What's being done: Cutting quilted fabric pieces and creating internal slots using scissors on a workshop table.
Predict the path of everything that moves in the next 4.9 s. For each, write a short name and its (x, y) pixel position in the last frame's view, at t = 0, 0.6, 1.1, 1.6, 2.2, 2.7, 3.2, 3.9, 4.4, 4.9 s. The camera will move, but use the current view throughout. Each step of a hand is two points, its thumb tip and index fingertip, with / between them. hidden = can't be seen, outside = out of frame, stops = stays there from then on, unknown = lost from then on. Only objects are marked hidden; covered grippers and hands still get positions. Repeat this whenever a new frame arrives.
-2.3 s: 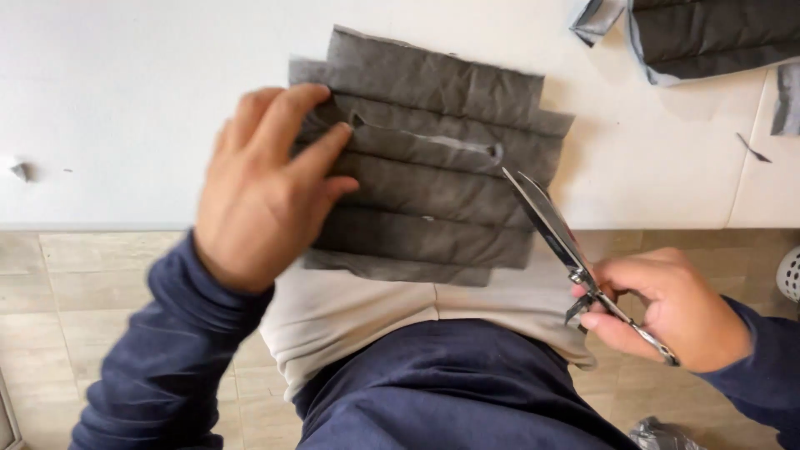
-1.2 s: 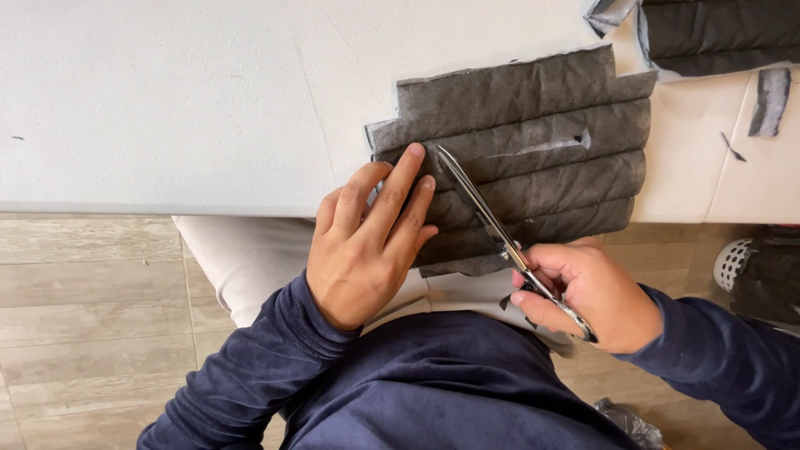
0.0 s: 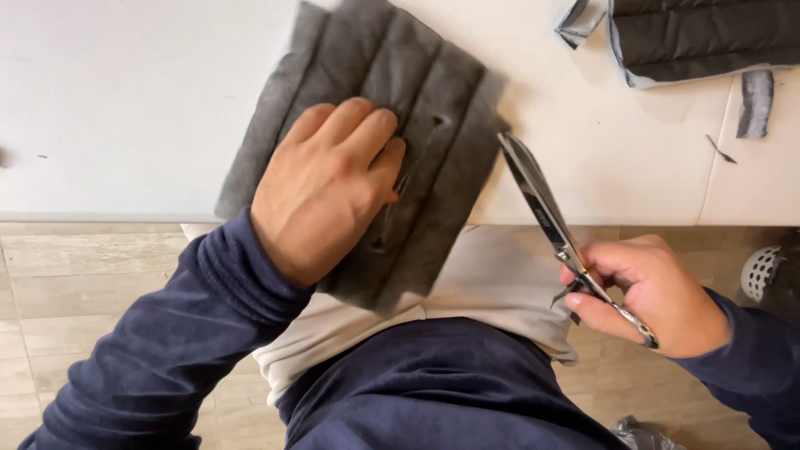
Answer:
grey quilted fabric panel with slot: (369, 148) (386, 149) (385, 150) (373, 159) (344, 152) (348, 159) (321, 149) (323, 149) (322, 146) (321, 140)
large metal scissors: (569, 254) (529, 256) (532, 250) (582, 246) (546, 197) (550, 207) (532, 207) (526, 202) stops
left hand: (395, 185)/(379, 163) (436, 156)/(418, 176) (435, 163)/(417, 173) (404, 173)/(400, 179) (389, 163)/(365, 181) (397, 167)/(375, 186) (326, 162)/(357, 163) (381, 183)/(382, 188) (380, 167)/(364, 192) (382, 169)/(367, 184)
right hand: (567, 300)/(568, 287) (535, 296)/(547, 295) (539, 290)/(557, 292) (578, 284)/(584, 270) (580, 221)/(579, 204) (594, 220)/(607, 220) (567, 215)/(578, 215) (571, 208)/(581, 214) (567, 213)/(580, 213) (564, 215)/(575, 210)

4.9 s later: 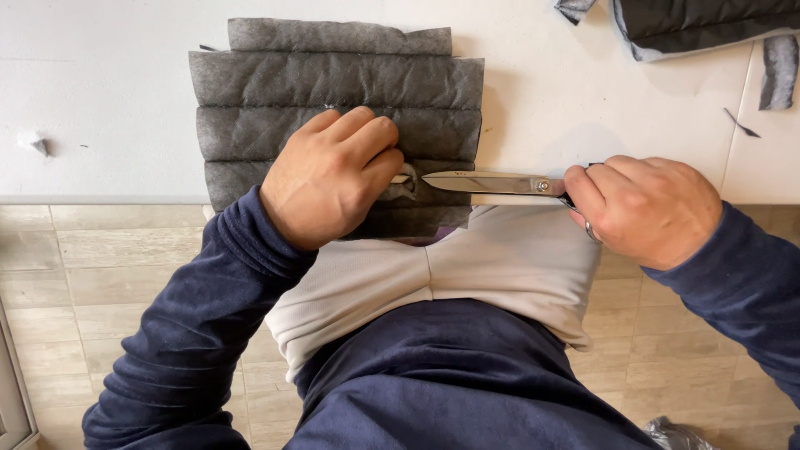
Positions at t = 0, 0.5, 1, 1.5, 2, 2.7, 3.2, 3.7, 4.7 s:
grey quilted fabric panel with slot: (338, 127) (342, 126) (346, 125) (357, 127) (363, 124) (368, 128) (378, 131) stops
large metal scissors: (541, 186) (535, 190) (525, 197) (513, 202) (509, 202) (548, 202) (543, 182) (546, 174) (527, 169)
left hand: (395, 153)/(381, 168) (402, 153)/(385, 170) (400, 152)/(384, 168) (404, 155)/(385, 178) (417, 162)/(397, 178) (396, 147)/(385, 180) (426, 140)/(398, 161) (430, 153)/(411, 160) (426, 142)/(409, 145)
right hand: (582, 198)/(592, 192) (574, 195)/(589, 198) (568, 196)/(585, 205) (559, 203)/(572, 212) (565, 182)/(576, 220) (582, 213)/(600, 199) (587, 183)/(608, 190) (583, 173)/(606, 163) (566, 172)/(584, 158)

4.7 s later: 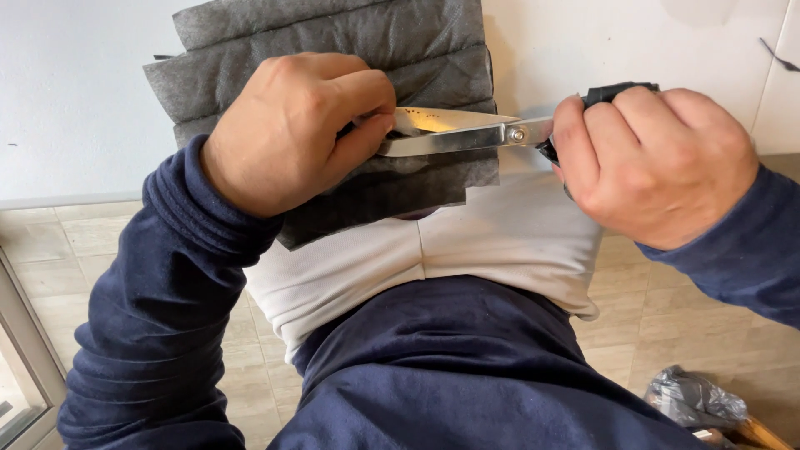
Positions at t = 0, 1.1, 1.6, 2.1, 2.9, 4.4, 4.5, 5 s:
grey quilted fabric panel with slot: (331, 100) (320, 116) (320, 118) (306, 124) (306, 133) (299, 136) (308, 131) (290, 141)
large metal scissors: (515, 134) (519, 111) (528, 108) (531, 108) (478, 119) (479, 123) stops
white batting strip: hidden (362, 144) (360, 144) (348, 149) (348, 152) (336, 150) (341, 148) (331, 144)
left hand: (390, 112)/(373, 117) (300, 127)/(325, 97) (352, 189)/(321, 145) (313, 137)/(306, 147) (313, 137)/(298, 147) (258, 164)/(259, 180) (303, 192)/(273, 171) (258, 152)/(254, 185)
right hand: (560, 136)/(583, 116) (538, 105)/(587, 86) (533, 101)/(602, 98) (555, 94)/(590, 74) (508, 117)/(535, 83) (503, 116)/(541, 102) (497, 114)/(547, 108) (509, 123)/(542, 100)

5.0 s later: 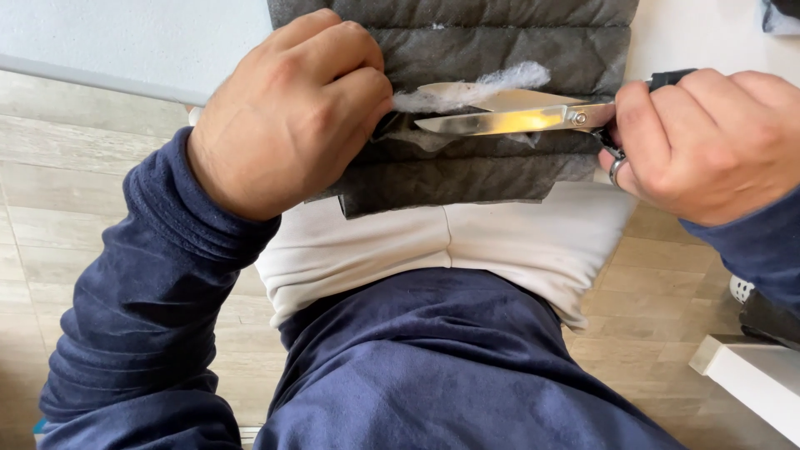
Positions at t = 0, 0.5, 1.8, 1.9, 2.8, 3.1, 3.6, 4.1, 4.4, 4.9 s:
grey quilted fabric panel with slot: (448, 70) (448, 75) (445, 88) (444, 88) (443, 90) (444, 86) (473, 18) (473, 18) (473, 18) outside
large metal scissors: (576, 117) (558, 105) (543, 100) (544, 103) (503, 112) (484, 113) (657, 108) outside (794, 96) (788, 93)
white batting strip: (465, 90) (460, 80) (462, 76) (463, 77) (468, 82) (470, 82) outside hidden hidden hidden
left hand: (380, 75)/(355, 113) (393, 81)/(370, 96) (387, 76)/(374, 98) (385, 78)/(374, 96) (384, 78)/(376, 94) (382, 75)/(376, 94) outside (57, 210)/outside (336, 23)/outside (482, 145)/(451, 41)
right hand: (609, 123)/(652, 108) (595, 109)/(623, 76) (584, 112)/(575, 93) (579, 112)/(583, 100) (525, 101)/(594, 127) (513, 110)/(561, 93) (687, 113)/(692, 125) (748, 124)/(758, 120) (737, 110)/(753, 103) (738, 104)/(755, 100)

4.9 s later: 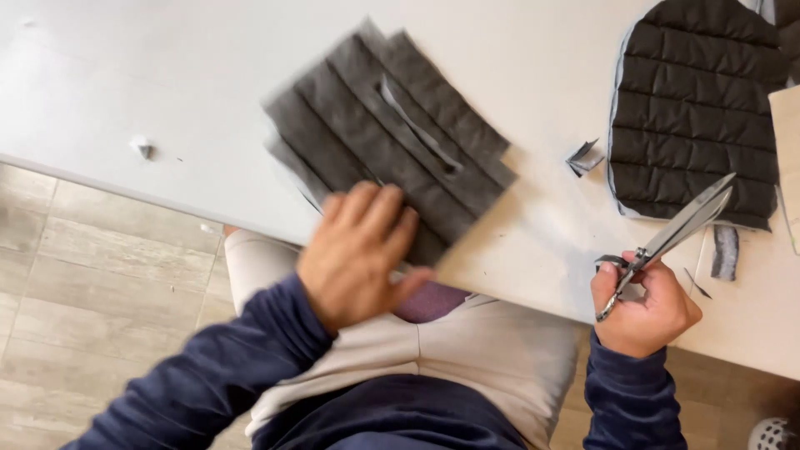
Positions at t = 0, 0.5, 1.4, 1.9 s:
grey quilted fabric panel with slot: (390, 148) (463, 231) (454, 243) (460, 227)
large metal scissors: (642, 256) (563, 294) (558, 303) (559, 310)
left hand: (431, 273)/(411, 210) (404, 236)/(405, 250) (471, 208)/(480, 218) (497, 217)/(467, 215)
right hand: (612, 261)/(627, 260) (589, 307)/(584, 305) (589, 327)/(594, 315) (588, 328)/(597, 318)

